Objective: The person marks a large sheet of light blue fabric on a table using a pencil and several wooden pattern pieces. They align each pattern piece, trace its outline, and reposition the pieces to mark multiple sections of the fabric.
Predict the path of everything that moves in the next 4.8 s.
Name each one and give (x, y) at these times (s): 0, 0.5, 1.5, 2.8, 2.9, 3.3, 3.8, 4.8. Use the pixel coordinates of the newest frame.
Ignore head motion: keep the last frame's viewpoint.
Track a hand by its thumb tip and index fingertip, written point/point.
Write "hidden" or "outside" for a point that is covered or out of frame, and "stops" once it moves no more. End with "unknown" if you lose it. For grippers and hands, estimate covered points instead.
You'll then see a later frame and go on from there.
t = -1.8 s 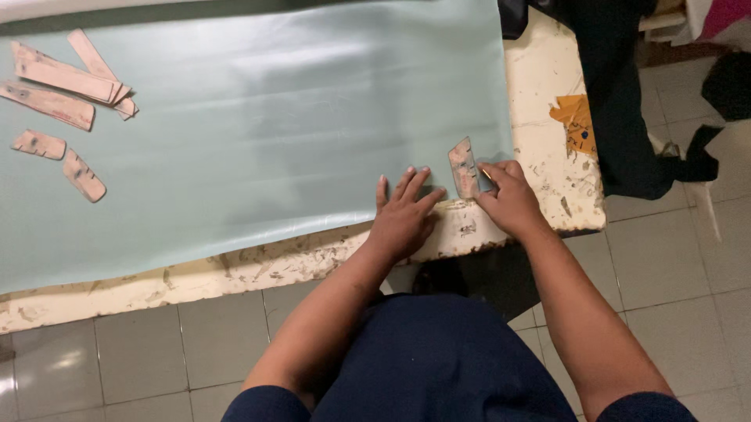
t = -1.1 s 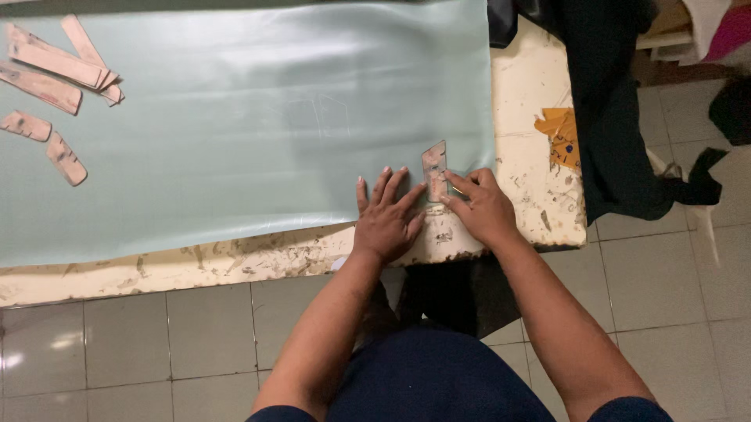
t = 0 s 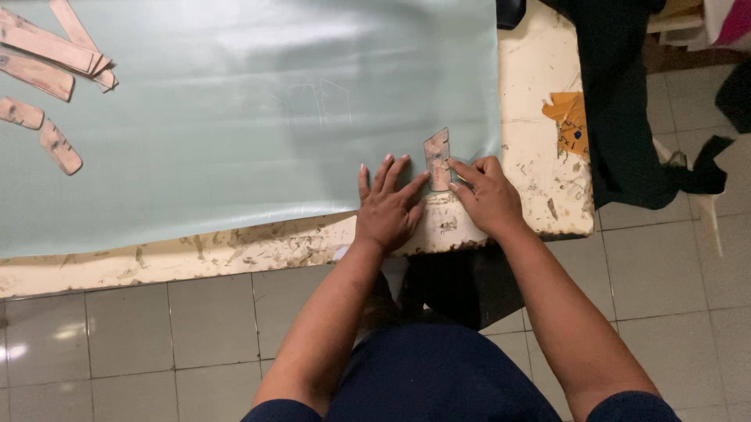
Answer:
thin yellow pencil: (462, 181) (462, 180) (461, 182) (461, 178) (469, 161) (438, 153) (441, 134) (465, 139)
left hand: (420, 205)/(426, 173) (413, 205)/(426, 172) (415, 205)/(427, 171) (427, 193)/(432, 175) (432, 199)/(438, 186) (439, 206)/(437, 177) (438, 206)/(441, 189) (433, 193)/(442, 181)
right hand: (451, 188)/(450, 163) (451, 187)/(450, 162) (450, 187)/(449, 163) (454, 180)/(452, 165) (456, 162)/(456, 155) (427, 156)/(429, 155) (428, 135)/(432, 134) (456, 136)/(459, 133)

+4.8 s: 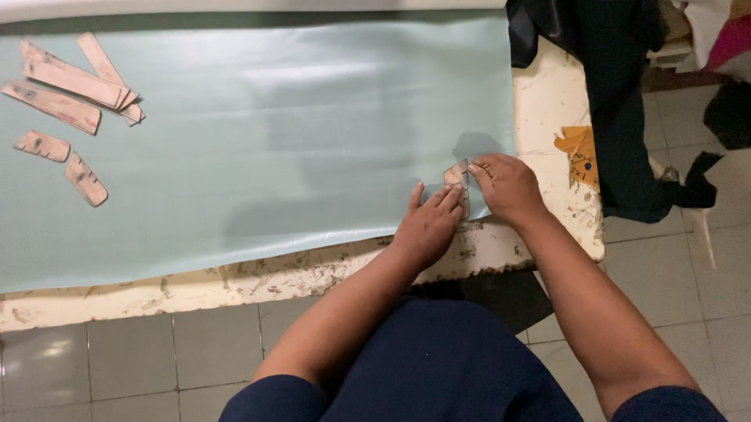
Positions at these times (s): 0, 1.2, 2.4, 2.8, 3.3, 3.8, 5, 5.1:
small notched wooden pattern piece: (458, 186) (458, 188) (459, 186) (458, 187) (457, 189) (454, 188) (490, 163) (478, 168)
thin yellow pencil: (481, 169) (487, 195) (467, 218) (484, 201) (484, 186) (471, 201) (512, 178) (510, 181)
left hand: (451, 220)/(458, 208) (439, 215)/(454, 210) (437, 207)/(452, 208) (442, 210)/(454, 205) (446, 232)/(452, 194) (446, 214)/(449, 199) (458, 235)/(469, 214) (456, 237)/(469, 218)
right hand: (473, 166)/(475, 163) (478, 194)/(478, 190) (457, 218)/(459, 212) (473, 197)/(474, 194) (472, 183)/(472, 181) (461, 212)/(466, 191) (500, 180)/(502, 181) (497, 181)/(498, 179)

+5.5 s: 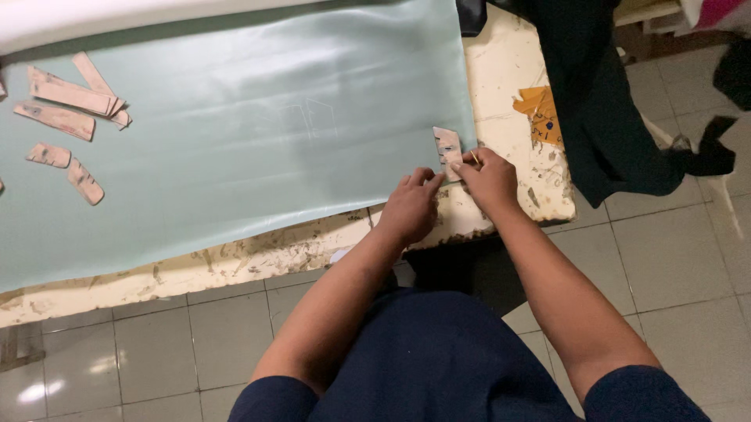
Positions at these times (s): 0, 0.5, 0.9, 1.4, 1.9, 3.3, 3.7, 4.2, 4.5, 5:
thin yellow pencil: (474, 157) (472, 172) (473, 172) (475, 176) (475, 176) (475, 176) (475, 177) (461, 155) (452, 166) (455, 153)
left hand: (430, 209)/(441, 175) (423, 201)/(442, 172) (424, 197)/(437, 167) (421, 200)/(440, 170) (421, 201)/(439, 169) (420, 202)/(441, 171) (444, 214)/(453, 181) (456, 220)/(455, 179) (459, 224)/(457, 195) (455, 218)/(460, 194)
right hand: (454, 164)/(463, 161) (460, 170)/(459, 157) (461, 175)/(462, 161) (461, 179)/(462, 166) (461, 180)/(463, 165) (463, 178)/(463, 166) (466, 178)/(466, 166) (452, 156)/(454, 154) (442, 168)/(446, 166) (445, 155)/(448, 152)

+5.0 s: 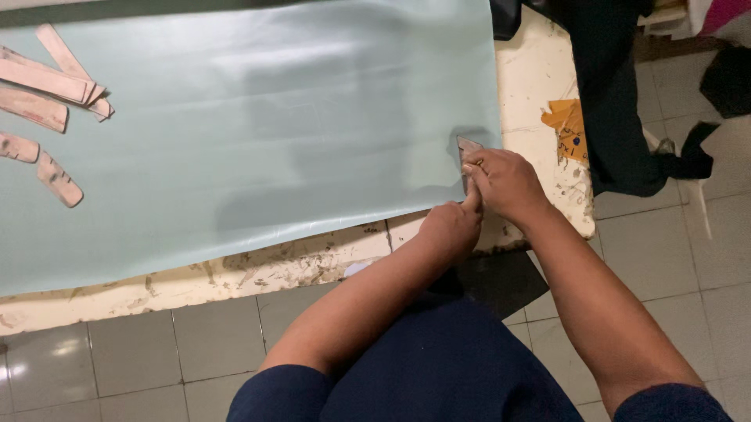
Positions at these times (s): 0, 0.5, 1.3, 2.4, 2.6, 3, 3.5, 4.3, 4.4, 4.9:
thin yellow pencil: (478, 164) (477, 152) (480, 129) (502, 197) (497, 197) (486, 198) (481, 192) (493, 158) (502, 154) (505, 166)
left hand: (470, 228)/(474, 203) (479, 217)/(478, 192) (460, 209)/(478, 178) (442, 196)/(470, 187) (441, 196)/(471, 191) (444, 193)/(469, 186) (443, 197)/(470, 182) (446, 198)/(470, 187) (446, 202)/(475, 183) (340, 230)/(330, 202)
right hand: (467, 166)/(469, 163) (467, 152)/(467, 147) (468, 130)/(470, 126) (495, 195)/(497, 192) (489, 198)/(493, 194) (476, 199)/(480, 192) (474, 190)/(477, 185) (489, 157)/(489, 153) (500, 155)/(495, 151) (465, 181)/(493, 151)

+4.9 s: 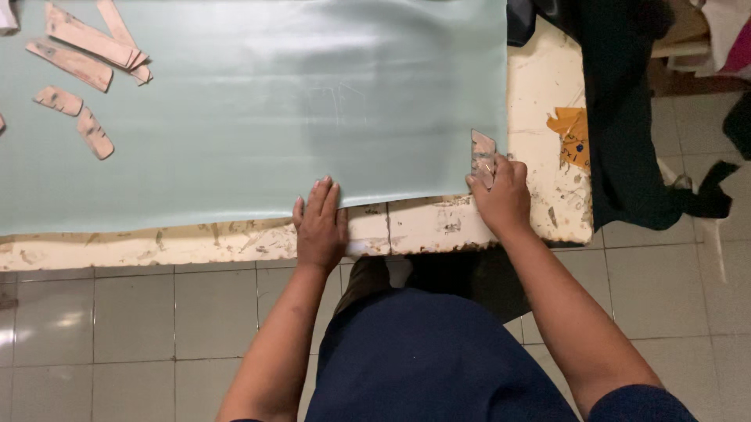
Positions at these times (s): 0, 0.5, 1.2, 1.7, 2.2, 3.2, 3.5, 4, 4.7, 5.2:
small notched wooden pattern piece: (483, 158) (497, 160) (455, 165) (397, 122) (392, 128) (390, 129) (390, 128) (390, 128) (390, 128) (397, 136)
thin yellow pencil: (509, 167) (511, 179) (457, 135) (419, 104) (413, 103) (410, 110) (410, 109) (409, 111) (409, 111) (395, 98)
left hand: (344, 212)/(337, 185) (339, 211)/(341, 188) (341, 225)/(344, 197) (336, 229)/(338, 200) (353, 172)/(350, 153) (355, 161)/(354, 140) (380, 165)/(376, 140) (381, 165)/(380, 141) (381, 160)/(378, 137) (406, 186)/(399, 156)
right hand: (469, 179)/(499, 154) (492, 172)/(507, 171) (466, 158)/(468, 151) (403, 114)/(414, 97) (404, 126)/(407, 94) (401, 132)/(399, 102) (401, 132)/(399, 102) (401, 133)/(398, 103) (401, 133)/(399, 103) (389, 104)/(388, 108)

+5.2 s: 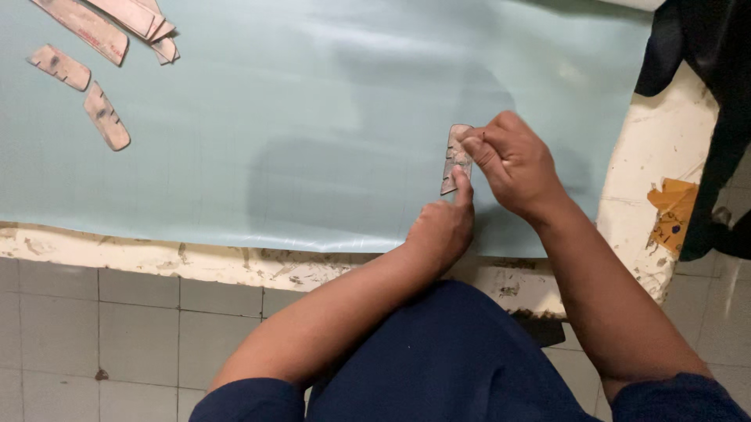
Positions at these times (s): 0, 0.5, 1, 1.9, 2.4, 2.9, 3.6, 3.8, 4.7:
small notched wooden pattern piece: (458, 159) (459, 155) (459, 158) (458, 155) (461, 156) (461, 157) (460, 157) (460, 158) (480, 148)
thin yellow pencil: (479, 137) (452, 177) (463, 159) (466, 119) (483, 119) (492, 180) (487, 179) (484, 166) (496, 169)
left hand: (457, 218)/(455, 183) (460, 224)/(459, 206) (461, 218)/(455, 174) (458, 195)/(459, 188) (447, 185)/(454, 182) (444, 182)/(453, 180) (444, 184)/(440, 177) (442, 184)/(440, 177) (462, 157)/(460, 144)
right hand: (471, 146)/(465, 144) (445, 180)/(447, 178) (451, 162)/(454, 159) (454, 125)/(455, 124) (474, 120)/(474, 118) (481, 181)/(483, 178) (473, 179)/(472, 177) (480, 165)/(479, 161) (473, 179)/(479, 165)

